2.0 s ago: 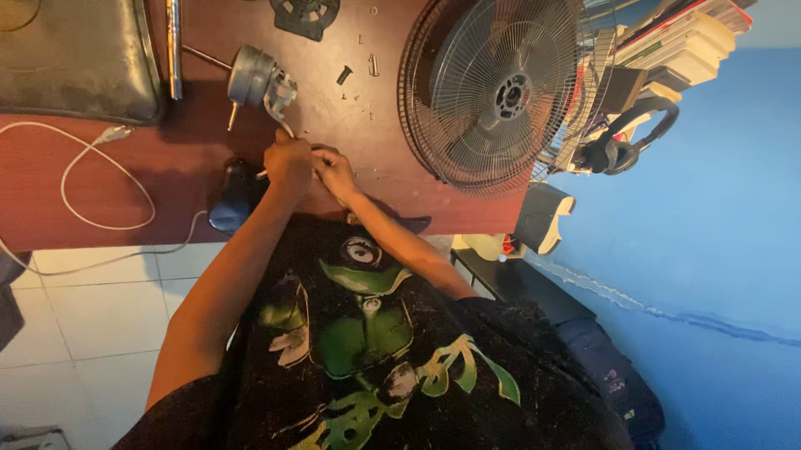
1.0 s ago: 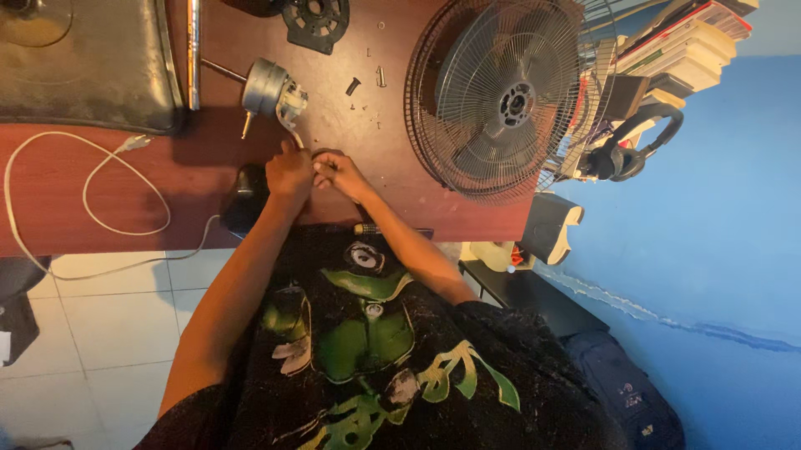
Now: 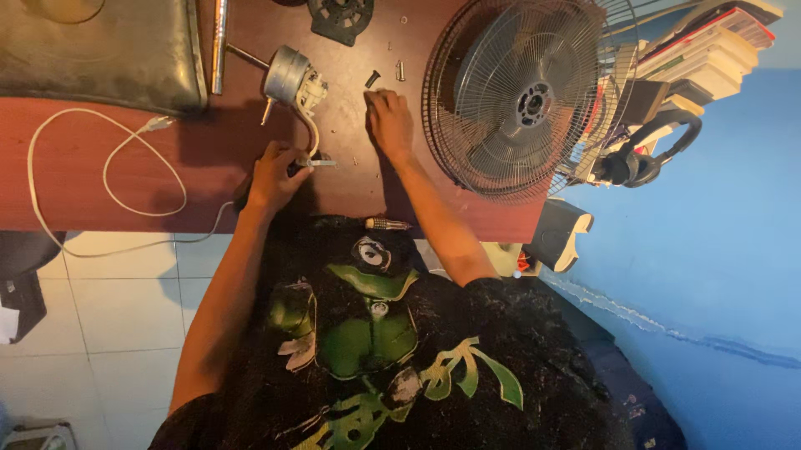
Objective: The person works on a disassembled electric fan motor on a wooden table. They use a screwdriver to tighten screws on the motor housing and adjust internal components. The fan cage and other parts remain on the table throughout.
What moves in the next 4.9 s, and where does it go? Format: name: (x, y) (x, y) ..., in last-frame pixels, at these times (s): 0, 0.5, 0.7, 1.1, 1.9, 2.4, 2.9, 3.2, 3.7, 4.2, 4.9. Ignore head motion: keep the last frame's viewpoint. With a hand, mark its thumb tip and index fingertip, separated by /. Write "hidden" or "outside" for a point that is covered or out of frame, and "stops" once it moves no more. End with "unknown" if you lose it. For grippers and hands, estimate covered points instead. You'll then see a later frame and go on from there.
yellow and orange screwdriver: (392, 225) (392, 225) (392, 225) (392, 225) (373, 224) (386, 233) (430, 173) (379, 152) (360, 150) (361, 148) (368, 151)
metal link arm with white plastic crank: (319, 162) (313, 163) (302, 163) (303, 165) (315, 162) (323, 158) (325, 160) (330, 162) stops
left hand: (310, 169)/(303, 158) (306, 173)/(299, 159) (308, 173)/(299, 160) (307, 174)/(299, 159) (308, 170)/(301, 157) (313, 168)/(308, 154) (319, 168)/(316, 154) stops
right hand: (374, 110)/(369, 99) (328, 150)/(326, 146) (313, 162)/(311, 157) (314, 166)/(313, 164) (375, 221)/(367, 202) (387, 239)/(374, 217) (444, 162)/(459, 139) (411, 135)/(434, 108) (387, 135)/(405, 108) (389, 133)/(404, 105) (400, 136)/(416, 111)

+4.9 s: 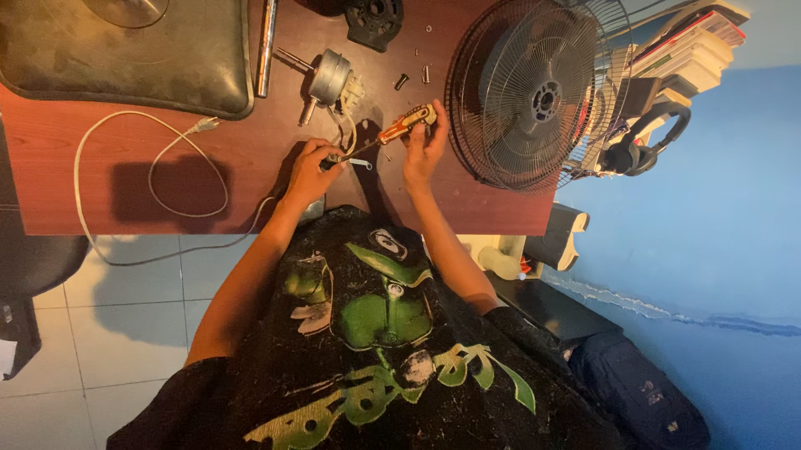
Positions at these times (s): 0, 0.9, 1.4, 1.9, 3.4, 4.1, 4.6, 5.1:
yellow and orange screwdriver: (398, 129) (382, 141) (380, 147) (375, 145) (392, 128) (448, 170) (452, 177) (456, 185)
left hand: (343, 165)/(340, 153) (344, 168)/(340, 154) (341, 167)/(335, 154) (339, 166)/(333, 152) (340, 166)/(336, 154) (346, 153)/(344, 146) (340, 146)/(338, 143) (348, 156)/(350, 149)
right hand: (420, 126)/(435, 104) (400, 143)/(405, 122) (384, 141)/(388, 121) (390, 142)/(385, 125) (401, 129)/(405, 105) (440, 140)/(439, 131) (416, 172)/(423, 154) (406, 159)/(408, 146)

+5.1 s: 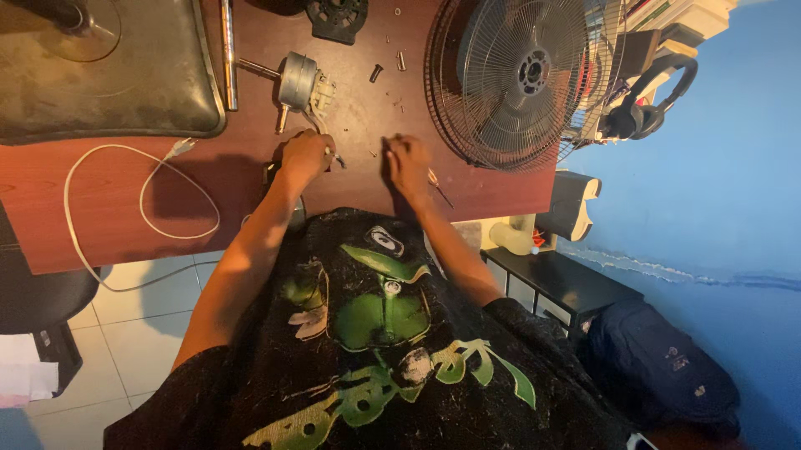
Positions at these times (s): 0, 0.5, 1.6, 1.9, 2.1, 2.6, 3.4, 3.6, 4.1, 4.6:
metal link arm with white plastic crank: (338, 157) (331, 153) (334, 161) (332, 160) (333, 160) (333, 159) (337, 161) (338, 161) (334, 153) (324, 141)
left hand: (330, 158)/(331, 151) (333, 160)/(328, 147) (333, 165)/(327, 147) (329, 166)/(326, 148) (330, 164)/(326, 146) (329, 162)/(328, 149) (332, 165)/(329, 151) (333, 162)/(328, 148) (326, 154)/(321, 143) (311, 140)/(305, 138)
right hand: (388, 154)/(388, 140) (336, 156)/(337, 153) (336, 162)/(337, 154) (338, 164)/(338, 154) (338, 162)/(338, 154) (339, 162)/(346, 159) (381, 135)/(381, 136) (383, 134)/(382, 134) (388, 132)/(386, 133) (400, 136)/(398, 132)

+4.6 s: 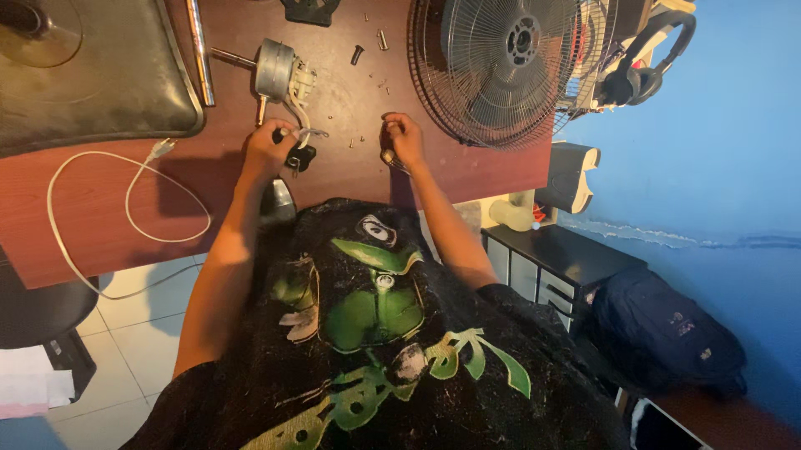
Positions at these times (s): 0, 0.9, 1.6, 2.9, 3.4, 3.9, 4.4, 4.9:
metal link arm with white plastic crank: (309, 132) (311, 148) (311, 148) (312, 162) (316, 137) (316, 139) (315, 144) (312, 157)
left hand: (295, 133)/(290, 131) (296, 149)/(294, 142) (299, 153)/(293, 144) (300, 165)/(297, 153) (302, 155)/(301, 132) (293, 146)/(302, 135) (299, 148)/(305, 139) (309, 166)/(305, 153)
right hand: (390, 122)/(387, 118) (394, 186)/(395, 171) (387, 160)/(386, 151) (351, 141)/(346, 139) (349, 132)/(345, 128) (334, 131)/(335, 127) (332, 138)/(333, 134) (323, 153)/(320, 153)

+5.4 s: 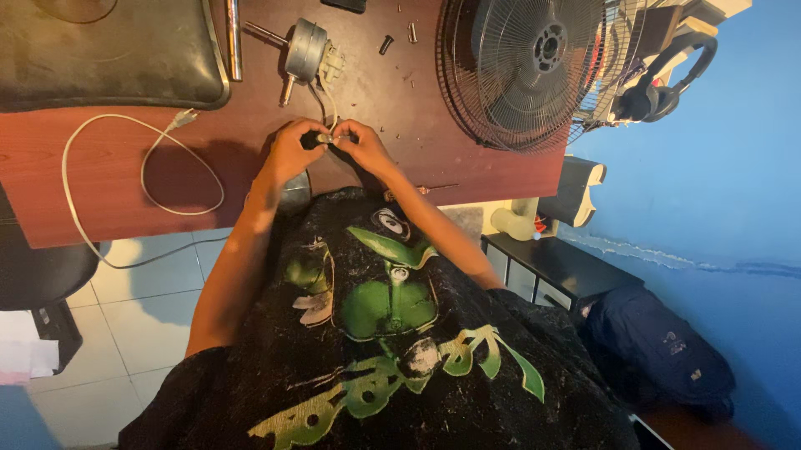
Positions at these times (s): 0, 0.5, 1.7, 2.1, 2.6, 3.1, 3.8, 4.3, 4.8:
metal link arm with white plastic crank: (329, 139) (332, 131) (335, 135) (335, 132) (332, 127) (335, 132) (330, 142) (356, 133) (331, 145)
left hand: (325, 147)/(325, 130) (327, 145)/(321, 114) (334, 144)/(328, 122) (331, 147)/(326, 119) (316, 157)/(312, 124) (317, 156)/(303, 138) (323, 158)/(308, 127) (323, 157)/(305, 142) (322, 158)/(300, 144)
right hand: (336, 142)/(336, 139) (341, 137)/(339, 135) (342, 143)/(339, 130) (346, 140)/(341, 128) (349, 135)/(343, 121) (353, 143)/(346, 128) (346, 154)/(342, 139) (370, 145)/(368, 133) (348, 155)/(344, 142)

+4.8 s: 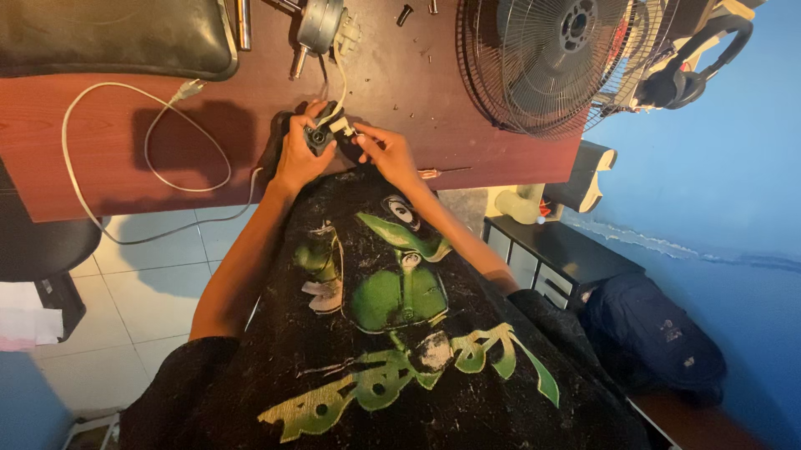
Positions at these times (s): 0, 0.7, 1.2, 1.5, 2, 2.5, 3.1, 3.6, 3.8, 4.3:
metal link arm with white plastic crank: (343, 126) (352, 126) (357, 133) (345, 140) (356, 121) (350, 119) (351, 119) (347, 122) (347, 121) (336, 124)
black plastic motor bracket: (319, 134) (341, 121) (348, 125) (336, 122) (332, 116) (335, 121) (332, 119) (332, 119) (333, 118) (323, 104)
left hand: (333, 140)/(312, 125) (351, 139)/(337, 101) (348, 145)/(344, 94) (323, 123)/(339, 86) (337, 139)/(323, 84) (342, 136)/(327, 86) (336, 135)/(323, 86) (336, 137)/(324, 87) (335, 136)/(325, 87) (335, 131)/(336, 116)
right hand: (361, 139)/(357, 124) (370, 131)/(364, 123) (365, 146)/(370, 138) (356, 146)/(356, 145) (367, 126)/(364, 125) (359, 118)/(355, 123) (362, 122)/(361, 125) (355, 120)/(353, 125) (351, 121)/(351, 126) (342, 118)/(344, 126)

